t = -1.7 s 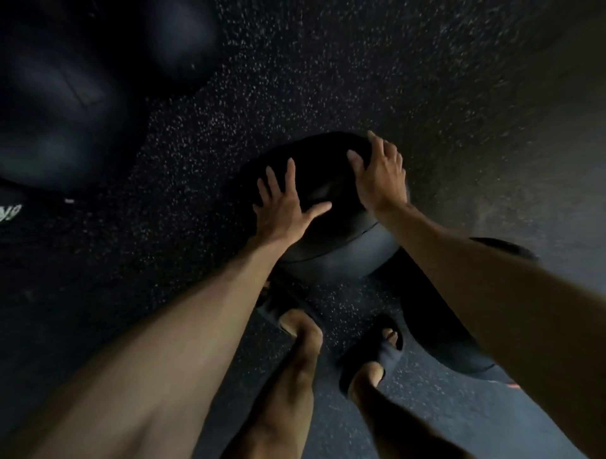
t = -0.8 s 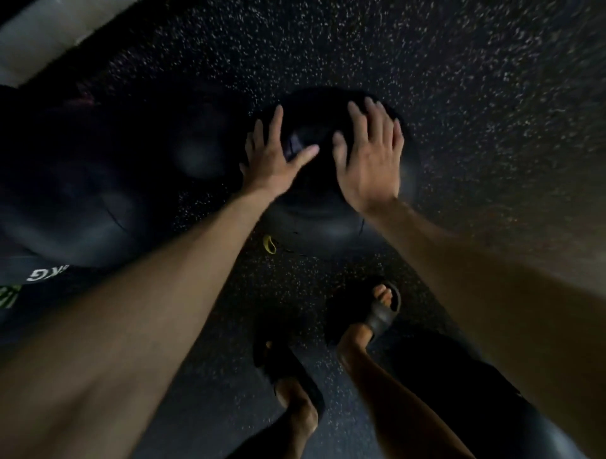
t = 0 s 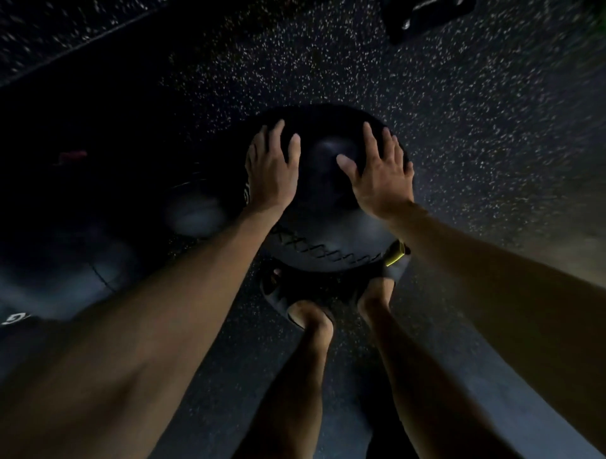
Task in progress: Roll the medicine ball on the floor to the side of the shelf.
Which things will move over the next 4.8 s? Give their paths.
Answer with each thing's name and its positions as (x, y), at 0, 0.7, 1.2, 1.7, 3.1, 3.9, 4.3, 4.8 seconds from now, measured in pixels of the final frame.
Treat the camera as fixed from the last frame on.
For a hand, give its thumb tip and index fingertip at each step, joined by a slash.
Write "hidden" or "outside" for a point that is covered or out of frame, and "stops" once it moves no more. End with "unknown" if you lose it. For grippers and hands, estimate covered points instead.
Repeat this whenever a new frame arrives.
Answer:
black 6KG medicine ball with yellow tabs: (329, 189) (315, 151) (306, 120) (305, 120) (306, 166) stops
black 4KG medicine ball with orange tabs: outside outside outside outside outside outside (455, 444) (490, 397)
left hand: (296, 137)/(282, 126) (291, 101)/(250, 84) (289, 97)/(240, 75) (296, 108)/(246, 85) outside outside outside outside
right hand: (343, 156)/(370, 126) (326, 135)/(346, 90) (301, 44)/(329, 15) (338, 90)/(354, 62) outside outside outside outside

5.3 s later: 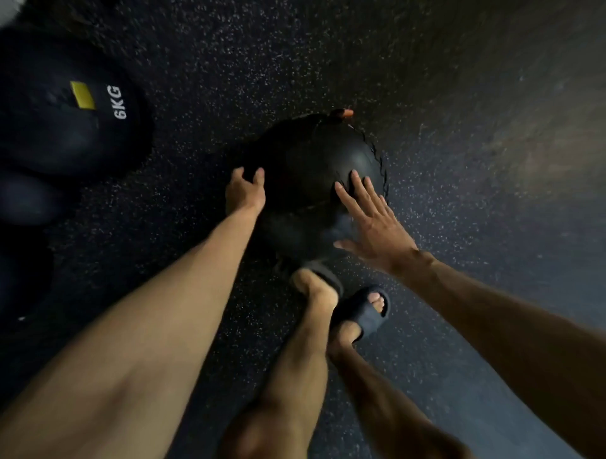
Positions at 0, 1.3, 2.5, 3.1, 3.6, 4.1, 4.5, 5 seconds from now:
black 4KG medicine ball with orange tabs: (319, 187) (197, 19) outside outside outside outside outside hidden
left hand: (258, 168)/(239, 166) (164, 17)/(156, 45) outside outside/(117, 39) unknown
right hand: (333, 238)/(337, 178) (185, 23)/outside outside outside outside outside outside unknown

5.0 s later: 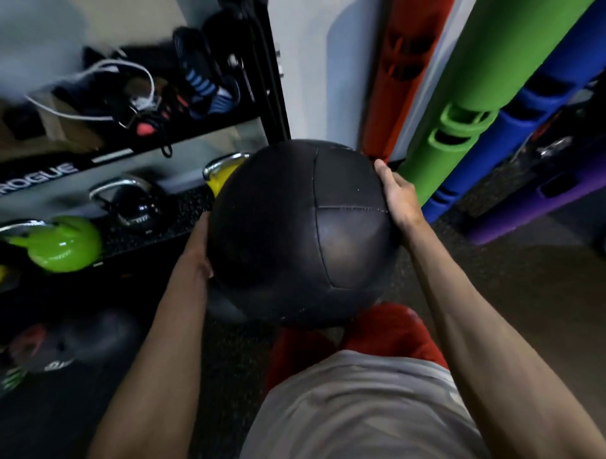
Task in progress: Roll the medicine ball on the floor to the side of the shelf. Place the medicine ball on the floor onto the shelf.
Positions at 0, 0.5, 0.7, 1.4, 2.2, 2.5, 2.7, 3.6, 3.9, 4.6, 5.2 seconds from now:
black 4KG medicine ball with orange tabs: (304, 234) (283, 187) (263, 130) hidden hidden hidden hidden hidden hidden hidden hidden
left hand: (229, 213)/(247, 219) (160, 139)/(188, 152) (95, 79)/(113, 98) unknown
right hand: (373, 158)/(364, 174) (392, 59)/(370, 103) outside unknown

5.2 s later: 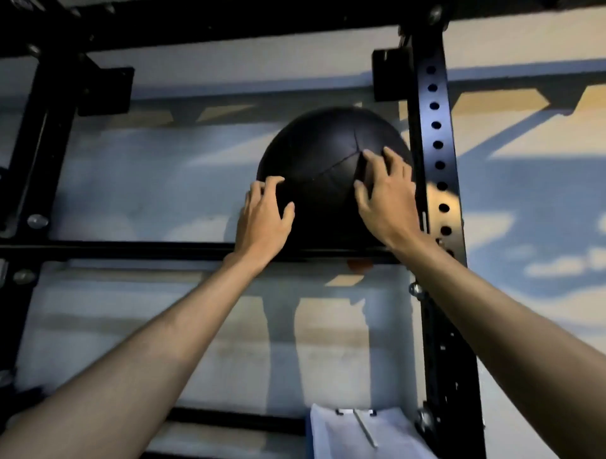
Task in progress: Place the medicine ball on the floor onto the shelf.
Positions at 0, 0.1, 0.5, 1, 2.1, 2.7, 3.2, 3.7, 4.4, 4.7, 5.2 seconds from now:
left hand: (290, 209)/(281, 190) (283, 254)/(280, 244) outside outside unknown
right hand: (360, 184)/(365, 162) (350, 218)/(352, 205) outside outside unknown

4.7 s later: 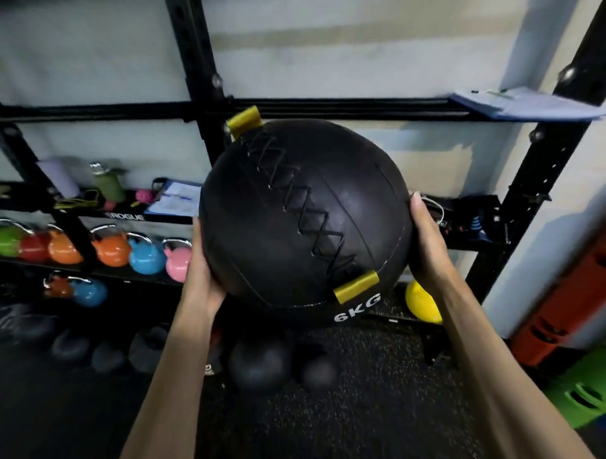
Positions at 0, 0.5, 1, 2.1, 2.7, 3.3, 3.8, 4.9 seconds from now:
black 6KG medicine ball with yellow tabs: (306, 223) (253, 2) outside outside outside outside outside hidden
left hand: (203, 217)/(237, 215) outside/(138, 8) outside outside outside outside outside (278, 119)/(277, 121)
right hand: (407, 197)/(387, 195) outside unknown

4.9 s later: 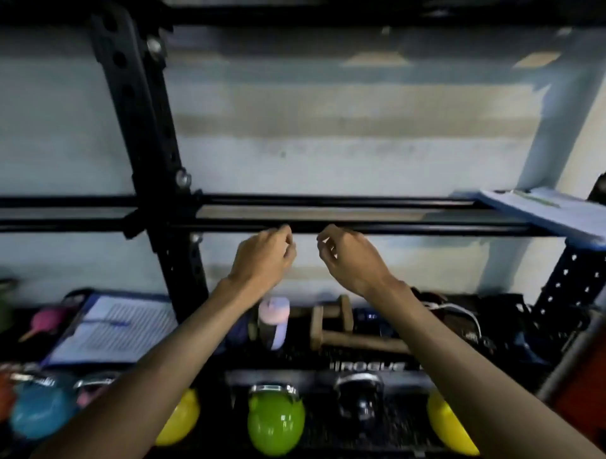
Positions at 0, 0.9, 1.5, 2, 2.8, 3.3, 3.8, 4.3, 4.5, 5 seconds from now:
small black rubber medicine ball: hidden outside outside outside outside outside outside (267, 285) (260, 228) (241, 149)
left hand: (291, 256)/(288, 256) outside outside outside outside outside (214, 445)/(244, 441) (183, 300)/(227, 300) (160, 241)/(201, 234) (161, 140)/(182, 141)
right hand: (319, 256)/(318, 254) outside outside outside outside outside (331, 428)/(321, 422) (340, 267)/(323, 260) (335, 203)/(316, 200) (298, 109)/(288, 116)

